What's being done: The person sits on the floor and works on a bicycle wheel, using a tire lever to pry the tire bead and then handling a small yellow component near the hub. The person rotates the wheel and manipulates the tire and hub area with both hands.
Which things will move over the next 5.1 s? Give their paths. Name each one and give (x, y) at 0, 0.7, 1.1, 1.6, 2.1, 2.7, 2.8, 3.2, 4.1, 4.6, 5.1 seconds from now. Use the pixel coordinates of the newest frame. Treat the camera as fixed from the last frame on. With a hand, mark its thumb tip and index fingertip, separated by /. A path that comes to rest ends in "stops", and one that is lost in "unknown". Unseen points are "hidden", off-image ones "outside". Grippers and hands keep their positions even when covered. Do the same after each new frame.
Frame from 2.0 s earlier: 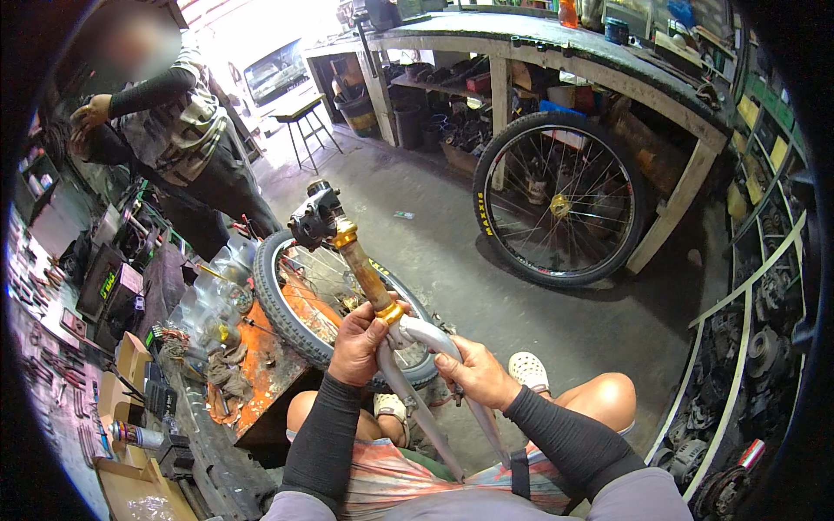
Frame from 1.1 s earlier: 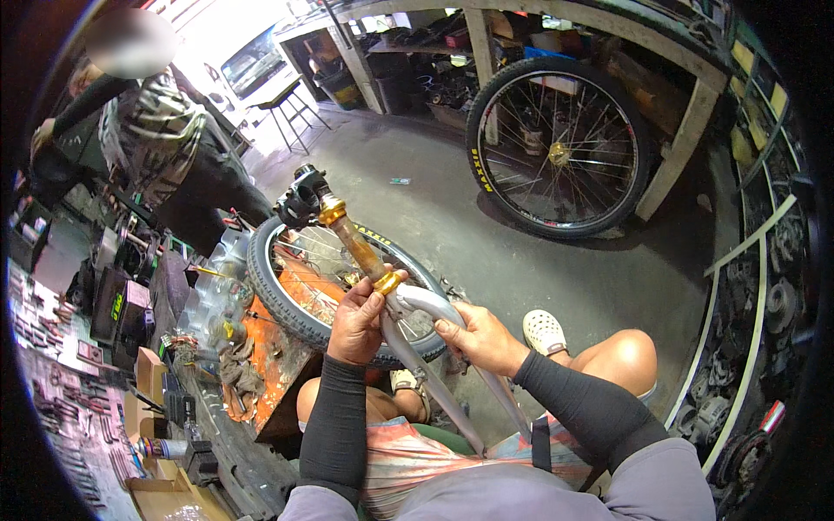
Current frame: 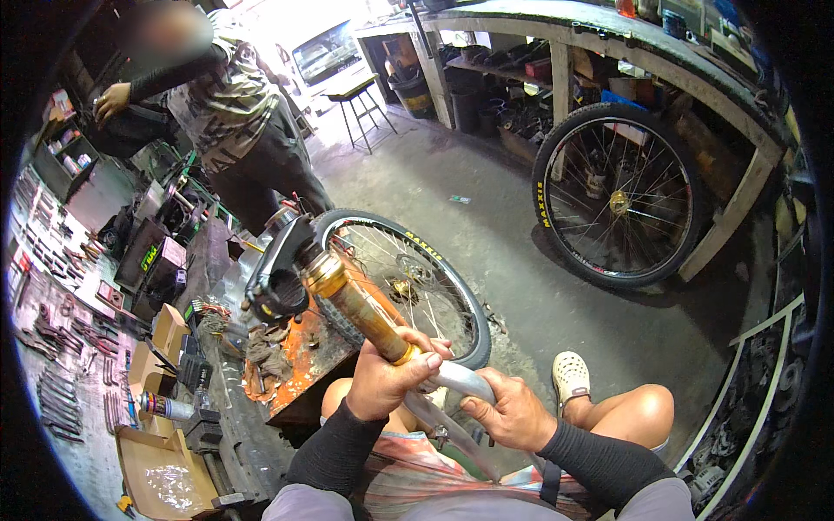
silver bicycle fork with black stem and gold headset: (412, 361) (397, 358) (401, 341) (395, 335) (395, 352) (519, 252) (527, 252) (530, 253) (540, 287) (547, 296) (539, 306)
left hand: (437, 363)/(432, 358) (388, 383)/(393, 325) (386, 353)/(390, 318) (371, 339)/(383, 317) (363, 356)/(394, 324) (501, 323)/(500, 304) (507, 322)/(506, 305) (522, 324)/(513, 293) (521, 353)/(517, 319) (531, 362)/(526, 323) (533, 361)/(524, 329)
right hand: (460, 403)/(463, 382) (449, 399)/(454, 383) (449, 387)/(455, 370) (440, 376)/(449, 364) (446, 386)/(445, 374) (553, 295)/(533, 310) (557, 296)/(537, 310) (536, 289)/(534, 271) (547, 287)/(530, 288) (546, 297)/(539, 287) (531, 305)/(529, 296)

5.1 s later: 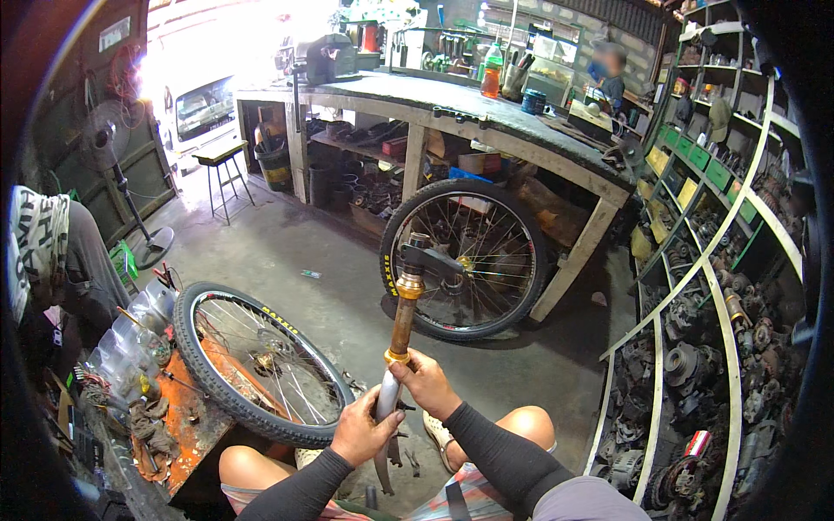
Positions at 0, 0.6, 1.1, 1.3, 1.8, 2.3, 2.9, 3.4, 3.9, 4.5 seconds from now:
silver bicycle fork with black stem and gold headset: (395, 365) (356, 421) (328, 415) (305, 401) (314, 408) (330, 414) (364, 429) (360, 426) (357, 424) (333, 423)
left hand: (400, 412)/(385, 386) (326, 369)/(324, 338) (263, 356)/(282, 338) (239, 350)/(248, 333) (269, 361)/(253, 337) (288, 362)/(283, 344) (333, 381)/(343, 364) (338, 388)/(343, 366) (340, 382)/(335, 357) (291, 359)/(291, 348)
right hand: (387, 364)/(385, 357) (346, 431)/(351, 411) (339, 434)/(340, 402) (349, 447)/(351, 404) (360, 443)/(342, 429) (364, 461)/(358, 446) (380, 375)/(378, 338) (385, 368)/(378, 336) (380, 369)/(378, 337) (358, 409)/(360, 369)

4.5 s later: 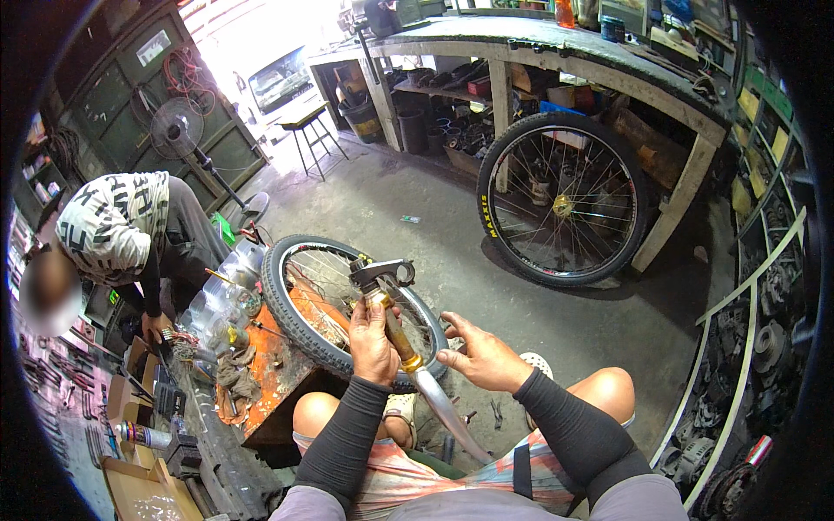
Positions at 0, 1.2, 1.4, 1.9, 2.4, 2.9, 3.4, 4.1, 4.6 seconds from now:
silver bicycle fork with black stem and gold headset: (414, 369) (413, 371) (415, 370) (417, 371) (460, 361) (464, 363) (454, 368) (445, 352) (442, 353)
left hand: (377, 303)/(377, 292) (382, 304)/(378, 293) (385, 306)/(380, 293) (390, 308)/(384, 293) (464, 361)/(467, 331) (473, 366)/(470, 339) (467, 371)/(461, 342) (441, 335)/(438, 323) (426, 338)/(425, 322)
right hand: (439, 355)/(447, 313) (439, 369)/(442, 326) (439, 370)/(442, 329) (441, 373)/(442, 334) (478, 343)/(477, 295) (475, 365)/(472, 330) (465, 374)/(464, 337) (472, 349)/(470, 299) (492, 355)/(491, 321)

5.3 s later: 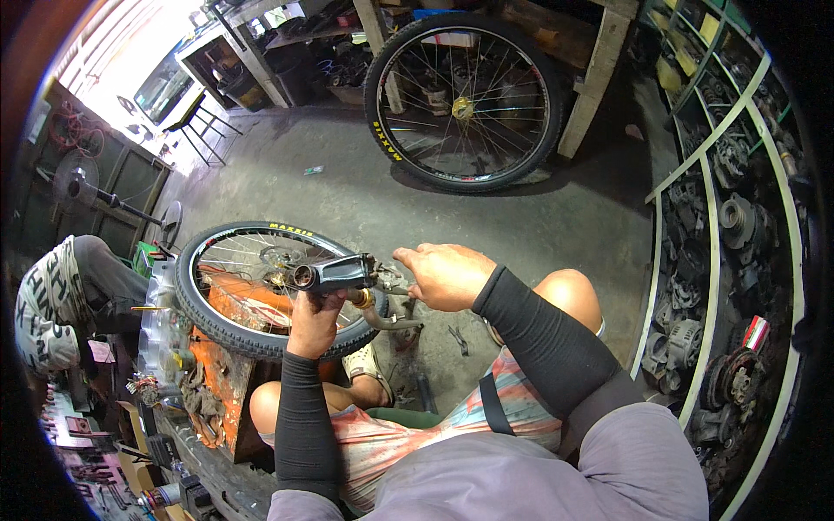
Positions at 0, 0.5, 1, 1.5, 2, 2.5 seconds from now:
left hand: (343, 290)/(338, 275) (346, 290)/(338, 273) (346, 291)/(339, 272) (362, 288)/(355, 276) (367, 286)/(358, 273) (370, 284)/(359, 269)

